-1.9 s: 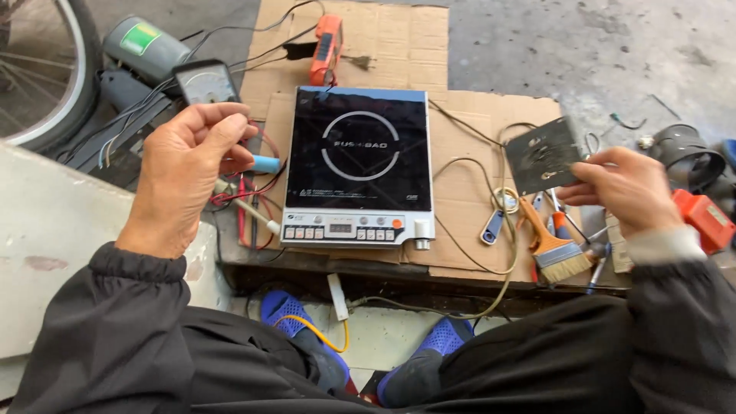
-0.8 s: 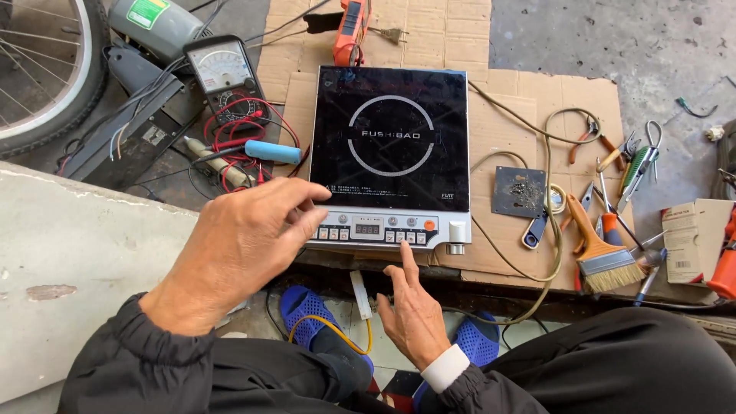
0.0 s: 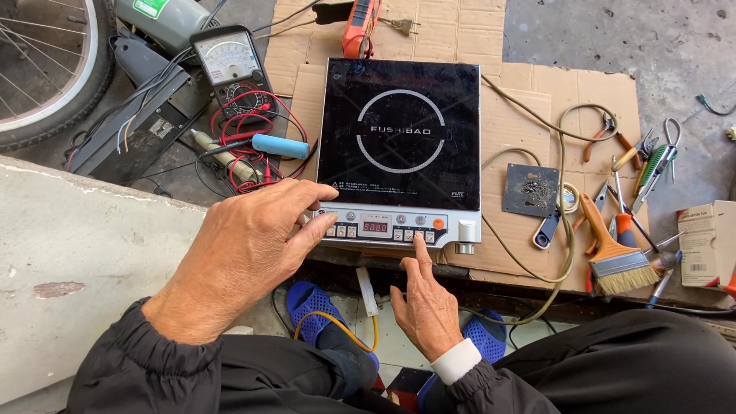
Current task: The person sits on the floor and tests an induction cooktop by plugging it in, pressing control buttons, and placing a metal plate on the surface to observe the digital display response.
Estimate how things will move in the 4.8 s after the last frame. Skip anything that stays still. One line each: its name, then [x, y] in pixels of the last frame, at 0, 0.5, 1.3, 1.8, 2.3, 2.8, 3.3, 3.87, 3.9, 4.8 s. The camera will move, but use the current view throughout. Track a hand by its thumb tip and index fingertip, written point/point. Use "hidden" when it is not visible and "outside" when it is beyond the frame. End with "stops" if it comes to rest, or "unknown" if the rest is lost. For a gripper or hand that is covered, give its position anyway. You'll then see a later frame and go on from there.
square metal plate: [531, 191] [531, 191] [531, 191] [531, 191] [531, 191] [531, 191] [531, 191] [530, 187] [531, 188] [542, 177]
left hand: [327, 217]/[330, 196] [327, 223]/[326, 199] [322, 226]/[321, 202] [323, 228]/[321, 203] [321, 229]/[321, 201] [322, 229]/[321, 204] [319, 231]/[322, 205] [317, 246]/[316, 214] [316, 246]/[315, 216] [311, 244]/[309, 215]
right hand: [392, 290]/[404, 273] [405, 286]/[412, 279] [467, 250]/[472, 249] [467, 252]/[470, 250] [471, 251]/[472, 250] [466, 249]/[467, 248] [469, 249]/[471, 248] [530, 197]/[554, 193] [530, 197]/[557, 194] [520, 187]/[565, 184]

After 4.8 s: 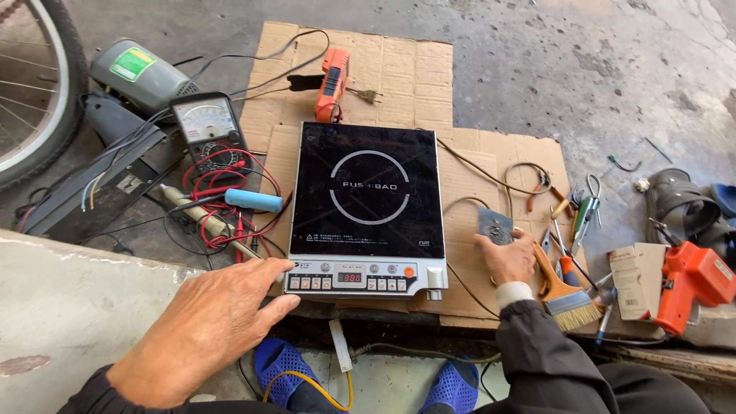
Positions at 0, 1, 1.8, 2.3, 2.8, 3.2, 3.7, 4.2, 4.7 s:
square metal plate: [496, 228] [362, 188] [369, 188] stops
left hand: [292, 300]/[289, 272] [289, 295]/[282, 269] [279, 294]/[272, 269] stops
right hand: [478, 237]/[515, 233] [361, 206]/[389, 163] [499, 229]/[504, 226] [501, 230]/[506, 231] stops

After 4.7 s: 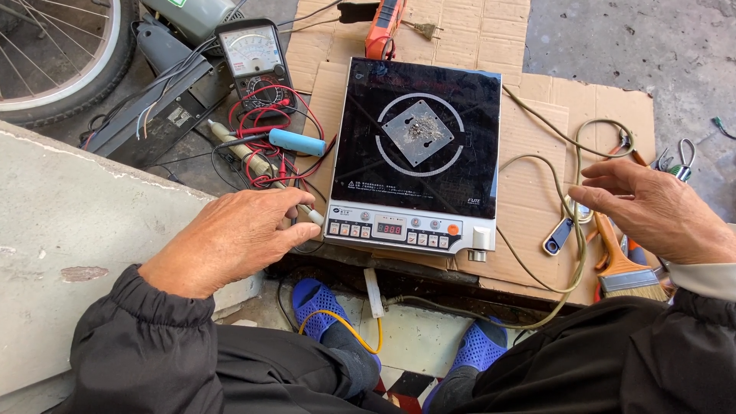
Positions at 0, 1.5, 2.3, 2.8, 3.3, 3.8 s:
right hand: [573, 193]/[580, 189] [571, 191]/[577, 190] [571, 191]/[577, 189] [573, 192]/[580, 187] [565, 188]/[565, 181] [555, 186]/[558, 185]

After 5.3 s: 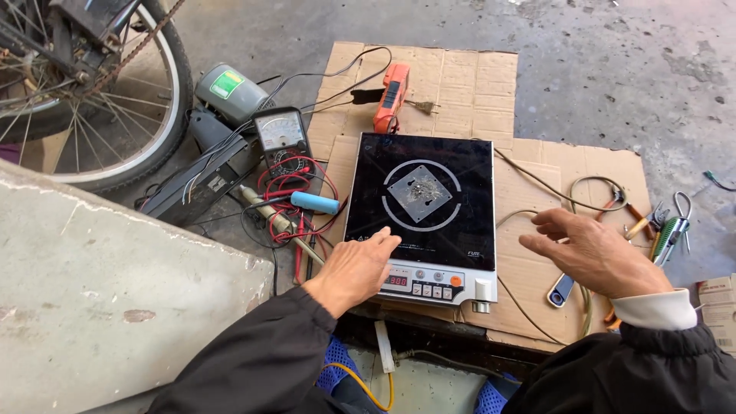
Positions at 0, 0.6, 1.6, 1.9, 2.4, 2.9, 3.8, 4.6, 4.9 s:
left hand: [382, 264]/[393, 241] [391, 242]/[409, 237] [391, 242]/[408, 238] [391, 242]/[408, 239] [373, 210]/[384, 193] [319, 270]/[321, 255] [320, 279]/[319, 258] stops
right hand: [523, 237]/[531, 229] [545, 240]/[547, 240] [545, 244]/[547, 237] [545, 245]/[548, 239] [544, 245]/[549, 238] [527, 268]/[517, 265] [471, 301]/[484, 305] [455, 311]/[462, 288] [452, 313]/[449, 296]

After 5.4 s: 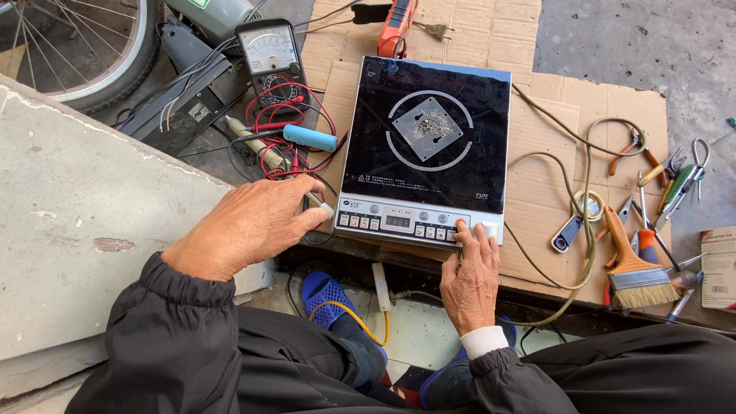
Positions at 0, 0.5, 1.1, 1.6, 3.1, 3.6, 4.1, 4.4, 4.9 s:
right hand: [456, 257]/[455, 240] [440, 269]/[435, 251] [434, 273]/[431, 254] [459, 272]/[459, 262] [476, 248]/[491, 250] stops

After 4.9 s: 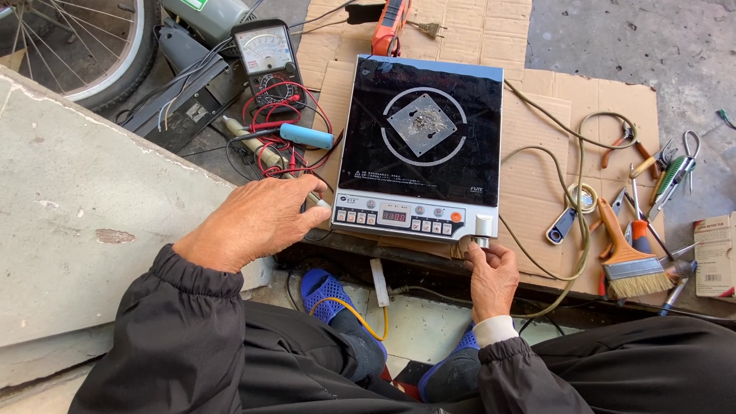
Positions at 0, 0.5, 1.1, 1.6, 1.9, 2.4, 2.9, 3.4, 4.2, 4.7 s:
right hand: [470, 242]/[484, 243] [468, 245]/[487, 244] [426, 274]/[429, 274] [415, 270]/[418, 262] [408, 269]/[411, 259] [400, 267]/[409, 254] [402, 271]/[408, 259] [402, 279]/[410, 268] [405, 276]/[419, 271] [406, 275]/[420, 271]

